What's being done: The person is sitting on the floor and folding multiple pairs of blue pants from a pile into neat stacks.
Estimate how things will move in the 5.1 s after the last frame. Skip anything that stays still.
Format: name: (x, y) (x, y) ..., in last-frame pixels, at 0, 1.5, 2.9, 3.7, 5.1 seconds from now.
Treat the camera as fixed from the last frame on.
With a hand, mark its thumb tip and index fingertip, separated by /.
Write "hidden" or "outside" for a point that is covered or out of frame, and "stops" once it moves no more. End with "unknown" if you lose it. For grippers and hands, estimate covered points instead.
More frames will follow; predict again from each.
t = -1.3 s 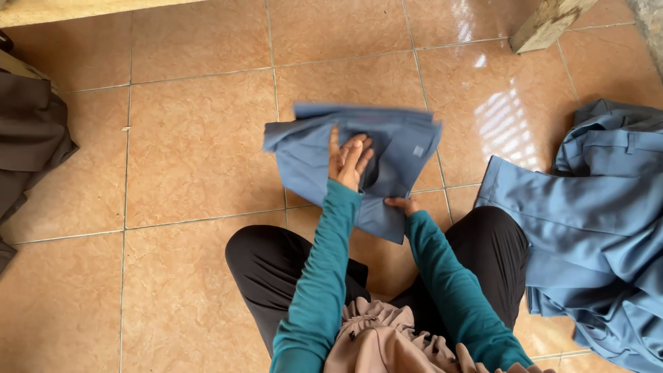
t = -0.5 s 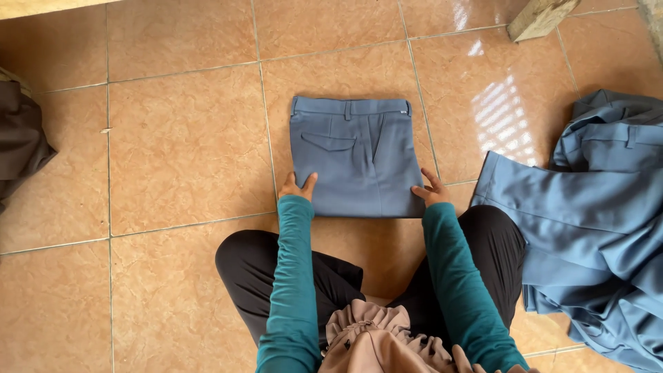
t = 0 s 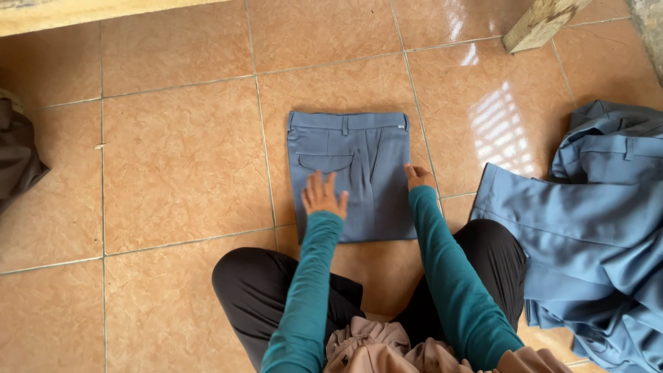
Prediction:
left hand: (344, 193)/(332, 174) (377, 157)/(369, 133) (358, 219)/(347, 200) (330, 222)/(314, 207) (291, 217)/(289, 222)
right hand: (405, 164)/(409, 169) (385, 158)/(397, 140) (369, 213)/(375, 192) (404, 206)/(412, 189) (418, 219)/(423, 208)

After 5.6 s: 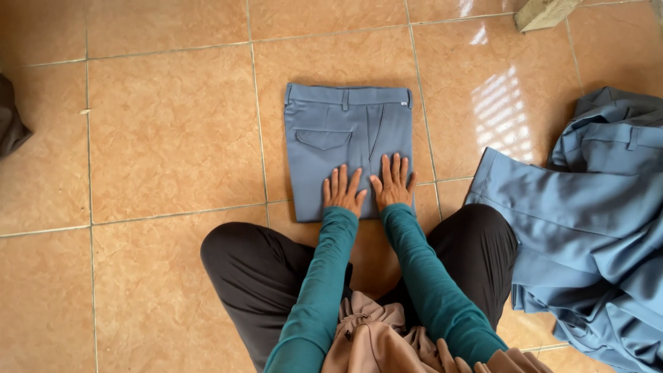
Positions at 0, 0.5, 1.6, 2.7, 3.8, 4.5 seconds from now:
blue pants: (349, 151) (350, 147) (358, 149) (139, 244) (122, 286) (124, 275)
left hand: (364, 191)/(358, 170) (363, 158)/(352, 134) (324, 163)/(310, 169) (102, 249)/(88, 254) (126, 248)/(109, 248) (150, 226)/(136, 226)
right hand: (372, 176)/(385, 157) (372, 145)/(390, 126) (401, 151)/(414, 149) (170, 213)/(193, 198) (175, 219)/(169, 193) (199, 203)/(198, 179)

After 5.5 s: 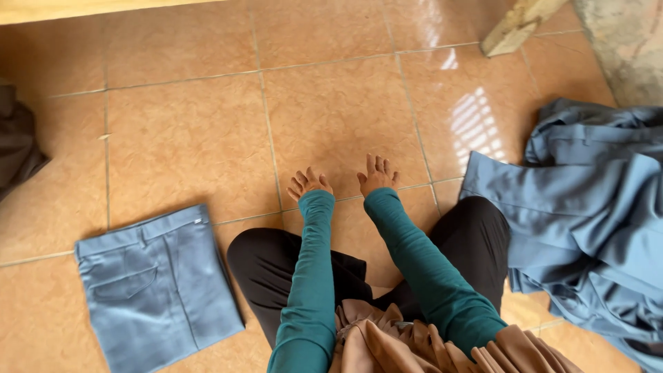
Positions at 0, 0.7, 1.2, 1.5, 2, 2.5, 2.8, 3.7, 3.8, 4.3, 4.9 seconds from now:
blue pants: (616, 212) (616, 212) (624, 221) (599, 217) outside (621, 195) (543, 191) (419, 156) (390, 157) (377, 153) (315, 153)
left hand: (321, 174)/(309, 168) (520, 220)/(525, 201) (585, 254)/(623, 229) (573, 245)/(611, 237) (643, 191)/(603, 168) (574, 158)/(546, 150) (451, 151)/(426, 152) (299, 166)/(279, 176) (269, 176)/(251, 186) (349, 164)/(347, 183) (254, 172)/(256, 189)
right hand: (358, 172)/(370, 153) (549, 233)/(569, 232) outside outside outside (574, 203)/(613, 176) (495, 194)/(497, 170) (369, 182)/(354, 161) (359, 191)/(344, 172) (360, 192)/(352, 167) (376, 196)/(362, 173)

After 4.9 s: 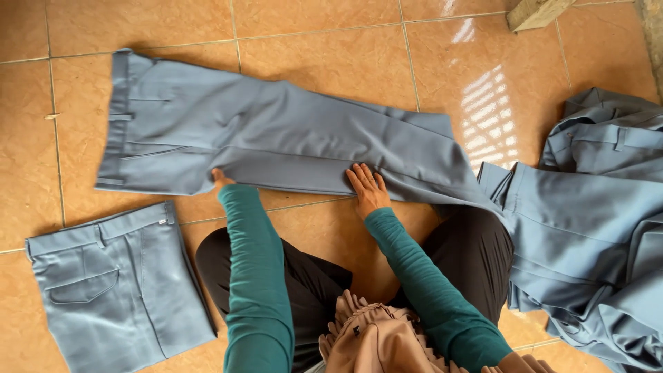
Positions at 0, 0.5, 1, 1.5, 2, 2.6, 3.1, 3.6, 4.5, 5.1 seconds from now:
blue pants: (300, 140) (293, 144) (284, 139) (263, 128) (260, 132) (245, 108) (263, 141) (264, 141) (274, 139) (278, 140)
left hand: (224, 164)/(229, 181) (332, 168)/(326, 188) (299, 149)/(311, 150) (239, 131)/(253, 132) (239, 135)/(253, 137) (197, 103)/(218, 102) (232, 181)/(231, 201) (298, 164)/(297, 150) (311, 196)/(308, 194) (323, 177)/(313, 162)
right hand: (363, 197)/(349, 171) (353, 195)/(348, 169) (408, 182)/(405, 160) (416, 169)/(412, 159) (404, 175)/(405, 174) (455, 105)/(445, 113) (435, 167)/(420, 171) (410, 165)/(429, 158) (440, 161)/(450, 151) (442, 160)/(446, 150)

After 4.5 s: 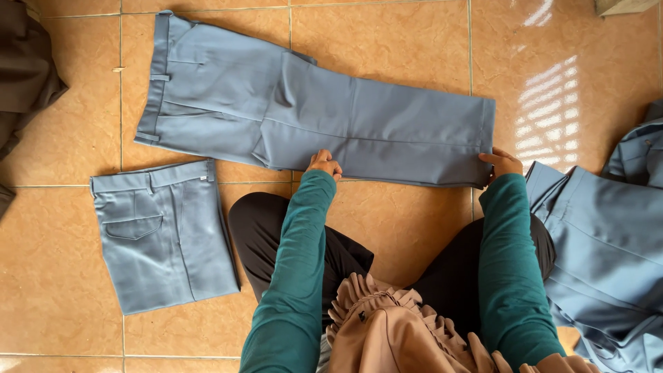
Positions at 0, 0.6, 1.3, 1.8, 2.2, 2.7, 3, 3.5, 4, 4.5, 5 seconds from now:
blue pants: (311, 116) (314, 117) (401, 140) (343, 125) (335, 126) (330, 126) (345, 131) (342, 132) (339, 135) (347, 132) (347, 129)
left hand: (339, 177)/(337, 175) (354, 160)/(346, 143) (455, 175)/(447, 159) (375, 135)/(378, 134) (345, 149)/(338, 141) (326, 156)/(322, 137) (350, 165)/(348, 143) (389, 141)/(389, 121) (423, 134)/(428, 111) (427, 162)/(425, 136) (381, 168)/(366, 143)
right hand: (480, 158)/(493, 149) (482, 157)/(489, 147) (629, 172)/(622, 165) (438, 129)/(446, 110) (414, 140)/(420, 128) (452, 159)/(468, 150) (482, 165)/(500, 155) (423, 146)/(436, 129) (435, 130)/(453, 112) (435, 146)/(458, 130) (470, 165)/(490, 150)

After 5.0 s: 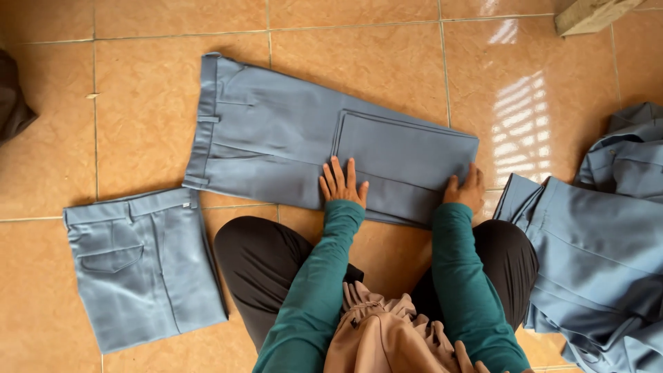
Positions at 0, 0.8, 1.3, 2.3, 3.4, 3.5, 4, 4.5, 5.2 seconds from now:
blue pants: (331, 145) (396, 159) (359, 159) (381, 158) (376, 165) stops
left hand: (367, 183)/(351, 160) (408, 226)/(404, 190) (404, 228)/(398, 226) (329, 181)/(324, 164) (342, 166)/(332, 145) (335, 155)/(316, 137) (344, 129)/(333, 108) (375, 182)/(365, 160) (348, 185)/(333, 166)
right hand: (453, 176)/(471, 161) (529, 182)/(533, 164) (362, 157)/(377, 127) (409, 183)/(415, 159) (419, 165)/(430, 149) (432, 155)/(449, 144) (417, 126)/(433, 110) (396, 174)/(408, 155) (407, 186)/(419, 167)

